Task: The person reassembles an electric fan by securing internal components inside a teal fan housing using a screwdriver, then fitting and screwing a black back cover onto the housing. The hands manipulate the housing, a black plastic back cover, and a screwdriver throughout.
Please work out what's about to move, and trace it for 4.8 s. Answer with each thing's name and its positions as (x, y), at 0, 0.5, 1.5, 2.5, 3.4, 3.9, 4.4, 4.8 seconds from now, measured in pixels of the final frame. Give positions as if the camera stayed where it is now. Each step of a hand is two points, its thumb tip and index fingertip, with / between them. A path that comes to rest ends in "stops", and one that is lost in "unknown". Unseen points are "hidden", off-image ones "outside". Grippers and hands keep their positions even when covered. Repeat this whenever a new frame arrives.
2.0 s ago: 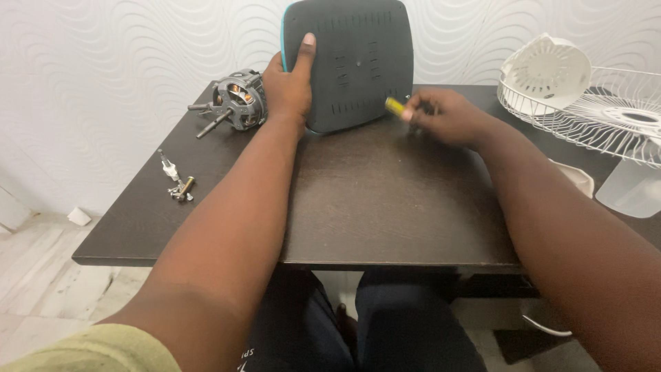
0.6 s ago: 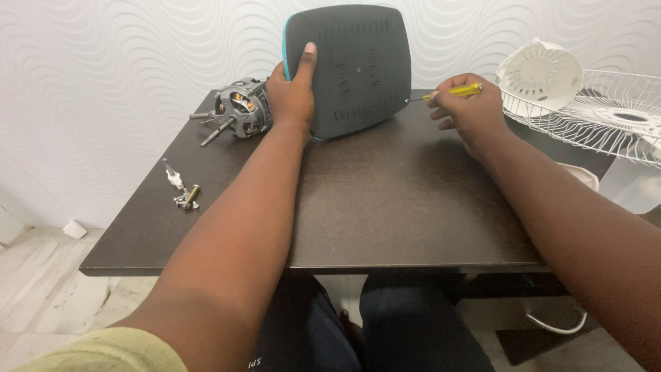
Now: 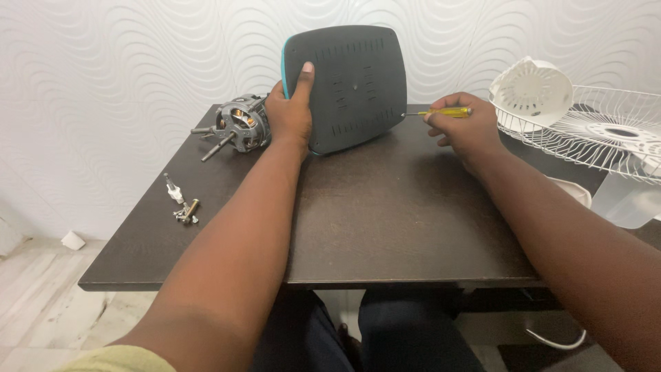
left hand: (308, 64)/(313, 80) (308, 64)/(311, 79) (309, 66)/(307, 80) (309, 63)/(307, 77) (311, 65)/(310, 72) (312, 65)/(319, 75) (317, 70)/(326, 79) (319, 73)/(329, 82)
right hand: (428, 117)/(433, 110) (425, 120)/(426, 111) (429, 111)/(445, 116) (425, 113)/(443, 109) (426, 116)/(440, 115) (426, 122)/(435, 112) (425, 118)/(436, 109) (427, 114)/(443, 118)

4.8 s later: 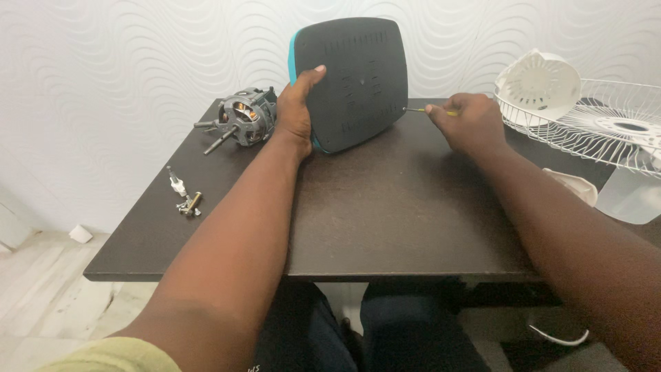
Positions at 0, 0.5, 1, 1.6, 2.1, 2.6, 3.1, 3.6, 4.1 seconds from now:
teal fan housing with black cover: (351, 83) (349, 82) (352, 83) (353, 83) (354, 82) (356, 83) (353, 82) (369, 86) (376, 84)
yellow screwdriver: (433, 111) (434, 108) (427, 111) (437, 109) (436, 109) (428, 112) (429, 110) (447, 80) (463, 78)
small silver screw: (404, 109) (403, 106) (404, 110) (406, 110) (408, 109) (407, 113) (422, 123) stops
right hand: (429, 110)/(446, 114) (428, 116)/(439, 105) (431, 110)/(441, 124) (427, 114)/(442, 107) (427, 112)/(439, 107) (430, 108)/(440, 117) (433, 106)/(441, 123) (445, 81)/(444, 102) (428, 88)/(444, 99)

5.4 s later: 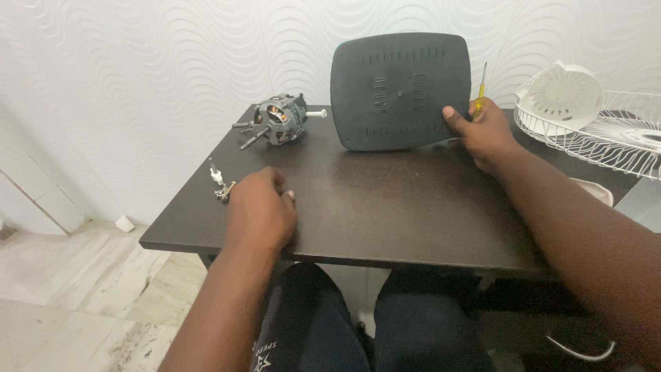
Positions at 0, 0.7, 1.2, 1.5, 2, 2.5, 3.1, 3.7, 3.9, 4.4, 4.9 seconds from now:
teal fan housing with black cover: (400, 92) (399, 92) (399, 91) (399, 91) (404, 91) (403, 79) (413, 75) (410, 81) (406, 83) (407, 79) (398, 83)
yellow screwdriver: (481, 92) (481, 93) (482, 91) (483, 90) (490, 90) (467, 94) (410, 119) (445, 103) (452, 100) (458, 103) (463, 99)
left hand: (289, 194)/(281, 182) (236, 194)/(227, 196) (237, 191)/(231, 198) (265, 194)/(250, 201) (378, 111)/(370, 116) (395, 107)/(390, 109) (396, 116)/(401, 115) (394, 123)/(346, 64) (394, 118)/(335, 73) (382, 112)/(366, 107) (379, 103)/(368, 100)
right hand: (445, 109)/(465, 108) (448, 111)/(461, 110) (448, 108)/(462, 109) (449, 105)/(463, 108) (458, 104)/(473, 106) (444, 102)/(463, 119) (401, 123)/(409, 116) (436, 111)/(441, 119) (446, 109)/(452, 116) (449, 110)/(454, 113) (450, 105)/(454, 110)

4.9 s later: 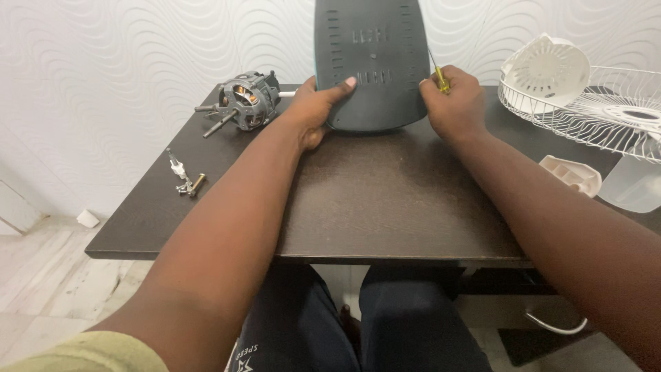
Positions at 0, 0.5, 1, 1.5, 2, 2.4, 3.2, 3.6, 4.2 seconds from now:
teal fan housing with black cover: (372, 60) (344, 57) (354, 57) (357, 59) (359, 60) (358, 60) (360, 59) (345, 55) (343, 55)
yellow screwdriver: (440, 75) (432, 81) (427, 87) (428, 89) (428, 87) (430, 87) (421, 91) (419, 91) (423, 98)
small silver screw: hidden hidden hidden hidden (414, 109) hidden hidden (398, 94) (393, 94)
left hand: (352, 82)/(341, 80) (348, 88)/(326, 69) (355, 90)/(330, 72) (354, 90)/(334, 72) (353, 91)/(334, 72) (354, 90)/(335, 72) (355, 90)/(335, 73) (344, 84)/(321, 65) (342, 85)/(317, 62)
right hand: (426, 82)/(431, 88) (413, 96)/(423, 101) (414, 98)/(423, 107) (418, 99)/(417, 108) (417, 99)/(416, 109) (416, 97)/(421, 102) (417, 100)/(426, 99) (425, 99)/(431, 92) (419, 104)/(424, 97)

